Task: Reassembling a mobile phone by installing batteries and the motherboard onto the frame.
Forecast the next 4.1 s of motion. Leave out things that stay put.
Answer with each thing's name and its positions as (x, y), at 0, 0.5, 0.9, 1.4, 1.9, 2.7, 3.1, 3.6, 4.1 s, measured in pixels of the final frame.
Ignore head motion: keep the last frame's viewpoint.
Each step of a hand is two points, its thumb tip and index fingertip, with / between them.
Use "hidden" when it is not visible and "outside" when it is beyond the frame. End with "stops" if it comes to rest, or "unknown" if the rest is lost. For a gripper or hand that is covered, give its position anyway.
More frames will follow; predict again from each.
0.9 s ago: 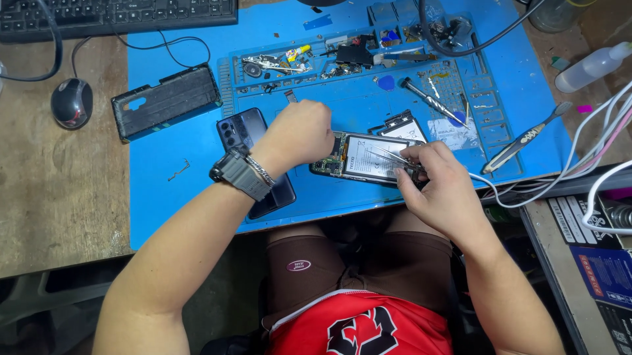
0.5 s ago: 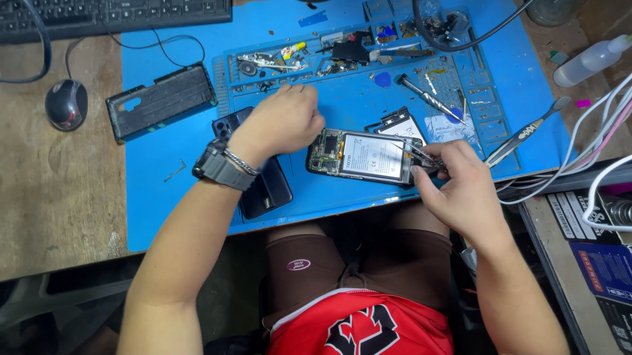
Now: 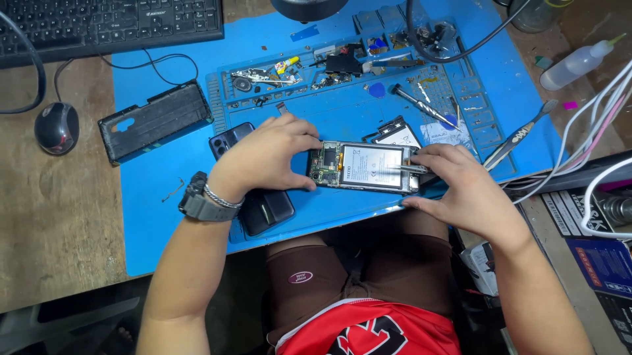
opened phone frame with battery and motherboard: (365, 167) (361, 165) (360, 136) (356, 133) (349, 148) (349, 152) (350, 157) stops
metal tweezers: (409, 170) (404, 175) (427, 136) (425, 119) (417, 173) (387, 144) (394, 143) (386, 149) (389, 156)
left hand: (314, 187)/(317, 150) (322, 190)/(313, 157) (315, 129)/(323, 131) (316, 131)/(323, 127) (317, 161)/(321, 150) (318, 176)/(320, 161) (320, 182)/(321, 163) stops
right hand: (412, 200)/(410, 158) (407, 195)/(407, 160) (417, 146)/(420, 134) (437, 126)/(423, 113) (421, 164)/(402, 161) (364, 163)/(367, 139) (364, 158)/(368, 142) (359, 163)/(363, 149) (359, 168)/(364, 152)

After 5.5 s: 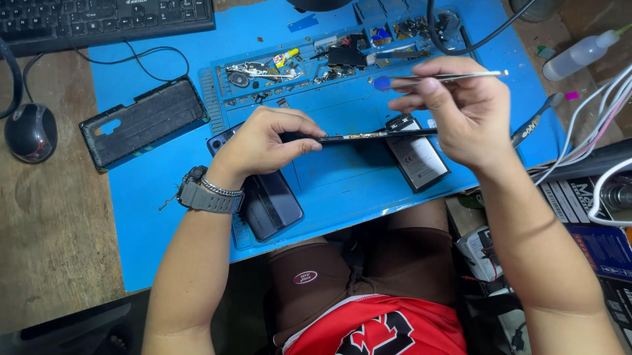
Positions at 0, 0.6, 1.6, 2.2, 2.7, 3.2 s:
metal tweezers: (449, 76) (470, 122) (454, 130) (451, 127) (443, 121) (440, 118)
left hand: (321, 145)/(325, 138) (320, 155)/(325, 148) (316, 152)/(333, 152) (317, 151)/(327, 154) (318, 160)/(324, 149) (334, 146)/(334, 139)
right hand: (424, 82)/(415, 70) (449, 106)/(439, 102) (425, 131)/(422, 126) (421, 132)/(416, 125) (415, 126)/(408, 120) (410, 121)/(408, 115)

